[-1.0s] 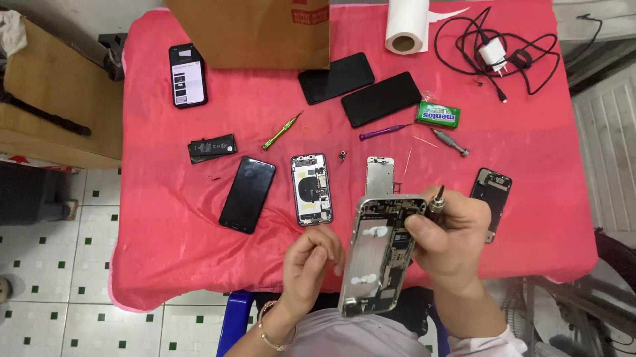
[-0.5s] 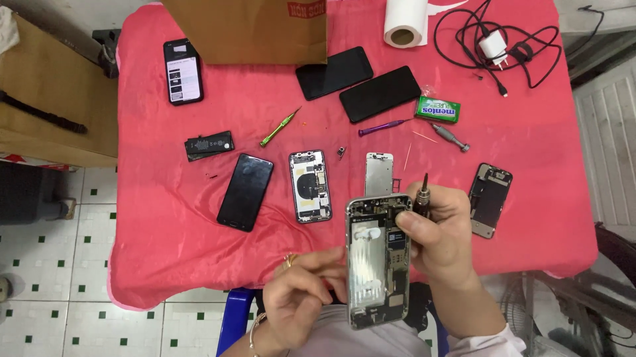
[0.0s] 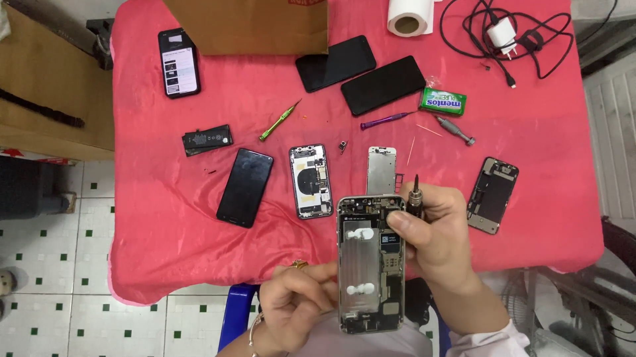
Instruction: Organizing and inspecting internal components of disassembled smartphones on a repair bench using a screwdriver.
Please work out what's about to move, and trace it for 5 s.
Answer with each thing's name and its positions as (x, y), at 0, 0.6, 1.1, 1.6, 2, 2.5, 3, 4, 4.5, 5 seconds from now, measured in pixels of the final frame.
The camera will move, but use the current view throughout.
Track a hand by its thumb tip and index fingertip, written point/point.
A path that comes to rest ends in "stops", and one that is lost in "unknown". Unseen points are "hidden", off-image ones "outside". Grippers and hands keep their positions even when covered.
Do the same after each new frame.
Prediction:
small opened silver phone chassis: (371, 264) (371, 265) (374, 262) (373, 264) (373, 253) (373, 248) (375, 253) (360, 232) (346, 207) (354, 204)
black precision screwdriver with metal tip: (414, 201) (423, 212) (425, 216) (422, 219) (412, 210) (408, 204) (413, 205) (393, 198) (364, 184) (404, 181)
left hand: (313, 304)/(324, 303) (311, 292)/(319, 293) (312, 294)/(320, 294) (318, 289)/(322, 287) (320, 253)/(316, 252) (327, 247)/(322, 246) (329, 245)/(327, 244) (320, 224)/(312, 225) (313, 212)/(304, 204) (317, 201)/(315, 196)
right hand: (388, 211)/(408, 231) (392, 215)/(417, 236) (392, 221)/(407, 234) (392, 224)/(404, 230) (387, 214)/(401, 230) (387, 208)/(401, 226) (393, 211)/(407, 229) (373, 200)/(379, 212) (354, 186)/(362, 193) (393, 179)/(396, 174)

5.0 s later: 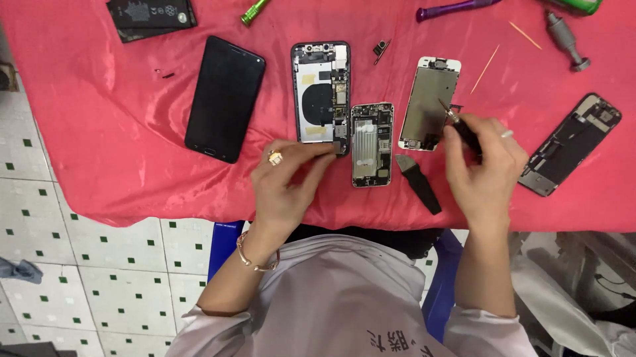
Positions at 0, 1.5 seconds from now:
black precision screwdriver with metal tip: (465, 133) (468, 120)
left hand: (330, 154)/(328, 149) (421, 116)/(425, 99)
right hand: (449, 125)/(456, 119) (468, 124)/(471, 107)

